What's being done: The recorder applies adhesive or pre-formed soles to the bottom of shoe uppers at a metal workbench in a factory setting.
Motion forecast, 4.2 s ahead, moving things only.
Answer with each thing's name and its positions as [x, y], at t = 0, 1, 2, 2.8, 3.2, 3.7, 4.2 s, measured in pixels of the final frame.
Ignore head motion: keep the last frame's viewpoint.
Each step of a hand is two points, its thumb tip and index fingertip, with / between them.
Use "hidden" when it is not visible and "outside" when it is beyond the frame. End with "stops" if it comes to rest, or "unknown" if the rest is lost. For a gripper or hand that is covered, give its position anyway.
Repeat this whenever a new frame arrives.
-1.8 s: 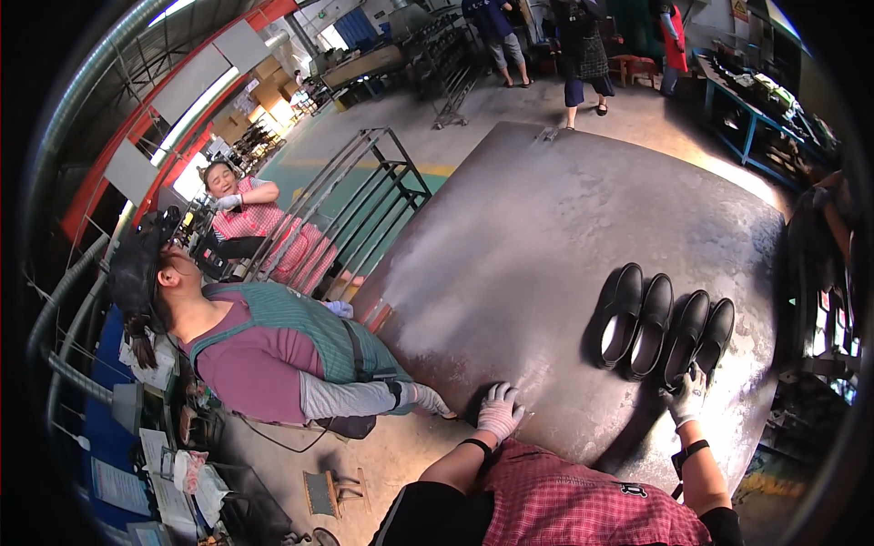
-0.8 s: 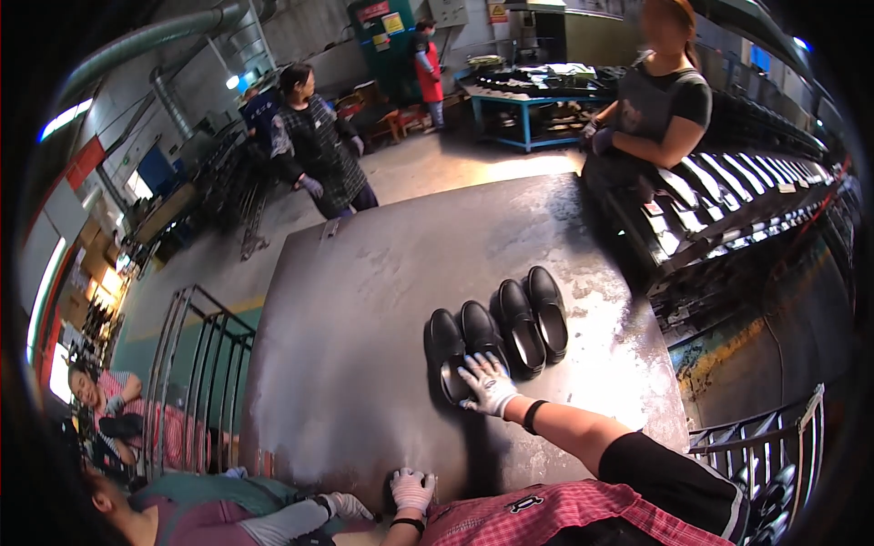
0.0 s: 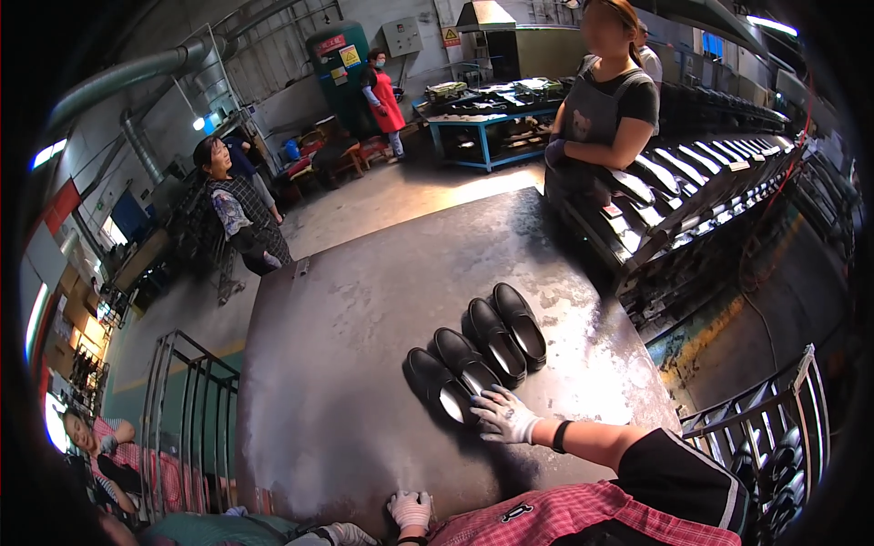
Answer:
right hand: [484, 436]/[474, 410] [622, 423]/[643, 410] [623, 415]/[639, 409] stops

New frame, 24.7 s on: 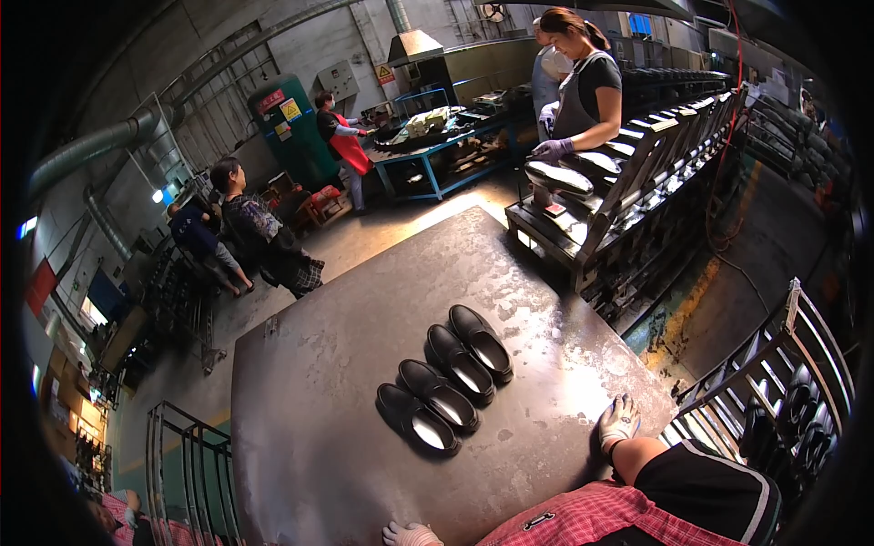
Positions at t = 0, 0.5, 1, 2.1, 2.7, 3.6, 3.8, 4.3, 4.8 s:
left hand: [418, 523]/[391, 525] [411, 527]/[396, 530] [416, 521]/[400, 521] [425, 523]/[403, 521] [425, 526]/[404, 524] [420, 531]/[404, 532] [424, 520]/[416, 517] [432, 526]/[422, 529] [434, 525]/[423, 524]

